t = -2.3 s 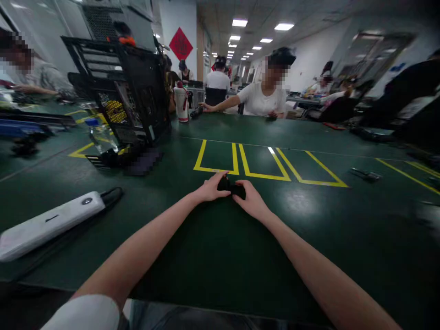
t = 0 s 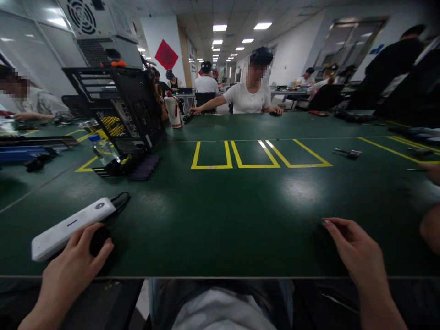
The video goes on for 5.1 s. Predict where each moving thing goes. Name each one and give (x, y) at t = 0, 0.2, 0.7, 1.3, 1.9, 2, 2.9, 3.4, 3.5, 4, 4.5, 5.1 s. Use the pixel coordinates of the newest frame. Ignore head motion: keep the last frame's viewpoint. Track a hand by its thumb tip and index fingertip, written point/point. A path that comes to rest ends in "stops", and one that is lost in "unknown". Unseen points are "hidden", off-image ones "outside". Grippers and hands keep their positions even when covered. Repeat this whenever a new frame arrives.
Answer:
small black computer mouse: (98, 241) (95, 247) (187, 199) (220, 172) (220, 178) stops
left hand: (109, 237)/(105, 226) (105, 240)/(105, 229) (195, 204)/(194, 193) (227, 180)/(223, 164) (226, 186)/(225, 168) stops
right hand: (325, 224)/(326, 222) (326, 225)/(326, 223) (250, 207)/(246, 205) (223, 171)/(221, 168) (224, 178)/(223, 173) stops

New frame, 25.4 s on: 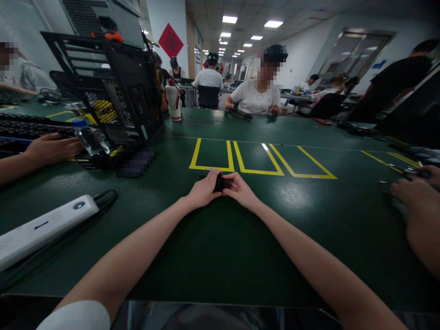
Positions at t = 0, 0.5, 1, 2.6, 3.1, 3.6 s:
small black computer mouse: (219, 183) (219, 183) (219, 183) outside (90, 297) (63, 256)
right hand: (224, 191)/(224, 180) (224, 190)/(225, 180) (224, 191)/(225, 180) outside/(149, 323) (334, 243)/(335, 235) (325, 244)/(323, 236)

